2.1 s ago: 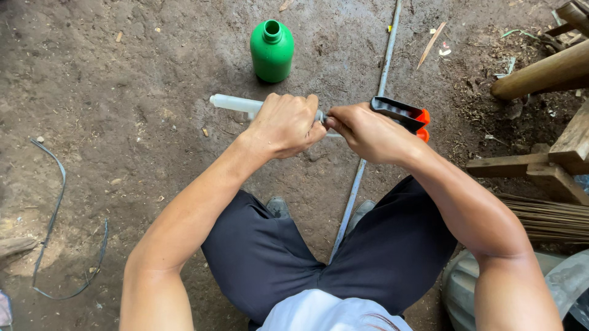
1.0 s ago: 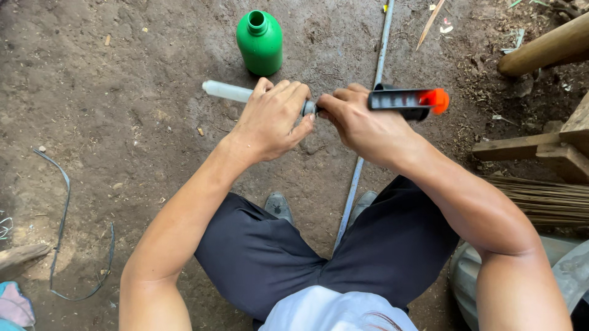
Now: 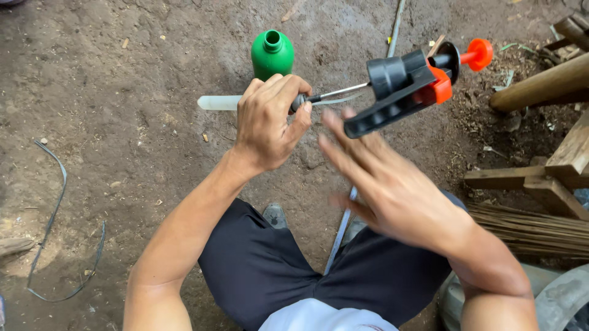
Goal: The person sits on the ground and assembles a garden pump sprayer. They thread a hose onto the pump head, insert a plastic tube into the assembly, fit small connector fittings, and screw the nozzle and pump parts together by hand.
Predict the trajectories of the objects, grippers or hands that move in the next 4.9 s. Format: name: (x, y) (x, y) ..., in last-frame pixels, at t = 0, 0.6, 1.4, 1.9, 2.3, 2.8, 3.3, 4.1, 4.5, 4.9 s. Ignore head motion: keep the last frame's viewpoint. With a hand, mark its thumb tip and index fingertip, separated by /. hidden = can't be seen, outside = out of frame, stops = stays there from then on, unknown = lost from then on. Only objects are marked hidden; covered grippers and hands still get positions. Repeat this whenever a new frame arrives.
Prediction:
translucent white pump cylinder: (250, 103) (287, 83) (242, 109) (259, 118) (253, 129) (248, 136) (244, 134) (245, 138) stops
black and orange sprayer head with hose: (412, 81) (389, 188) (403, 162) (423, 143) (424, 139) (421, 136) (415, 133) (412, 137) (414, 137) (412, 142)
left hand: (313, 107)/(303, 101) (345, 166)/(335, 150) (298, 166)/(285, 134) (304, 154)/(292, 131) (310, 161)/(291, 139) (308, 165)/(288, 146) (306, 160)/(284, 144) (301, 163)/(284, 145) (303, 167)/(282, 150) (305, 165)/(284, 147)
right hand: (344, 209)/(329, 152) (363, 172)/(343, 140) (317, 166)/(322, 153) (323, 155)/(342, 146) (326, 159)/(343, 152) (323, 162)/(339, 154) (317, 159)/(336, 150) (313, 165)/(330, 153) (313, 166)/(330, 157) (316, 164)/(330, 152)

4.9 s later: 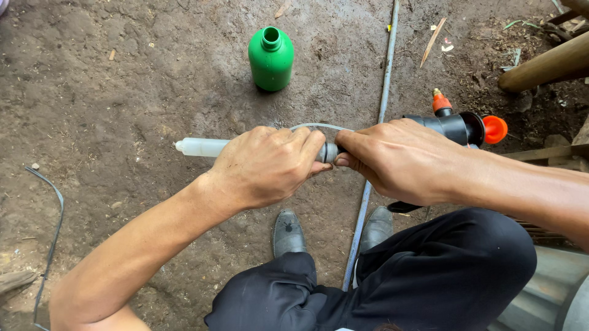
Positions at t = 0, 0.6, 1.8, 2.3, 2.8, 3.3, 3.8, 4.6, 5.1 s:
translucent white pump cylinder: (256, 149) (262, 152) (268, 159) (266, 143) (265, 145) (261, 141) (258, 133) (253, 126) (252, 125)
black and orange sprayer head with hose: (449, 131) (454, 144) (454, 152) (457, 153) (451, 152) (451, 151) (446, 148) (442, 148) (440, 146)
right hand: (340, 166)/(354, 151) (352, 172)/(355, 160) (357, 168)/(349, 162) (352, 174)/(350, 163) (339, 178)/(352, 168) (338, 179)/(351, 167) (353, 173)/(348, 159) (335, 170)/(341, 155) (333, 168)/(343, 154)

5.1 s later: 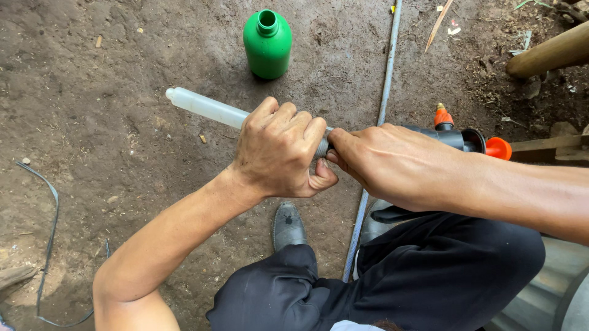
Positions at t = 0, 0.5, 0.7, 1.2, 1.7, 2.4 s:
black and orange sprayer head with hose: (449, 143) (451, 145) (452, 148) (452, 170) (456, 157) (448, 211)

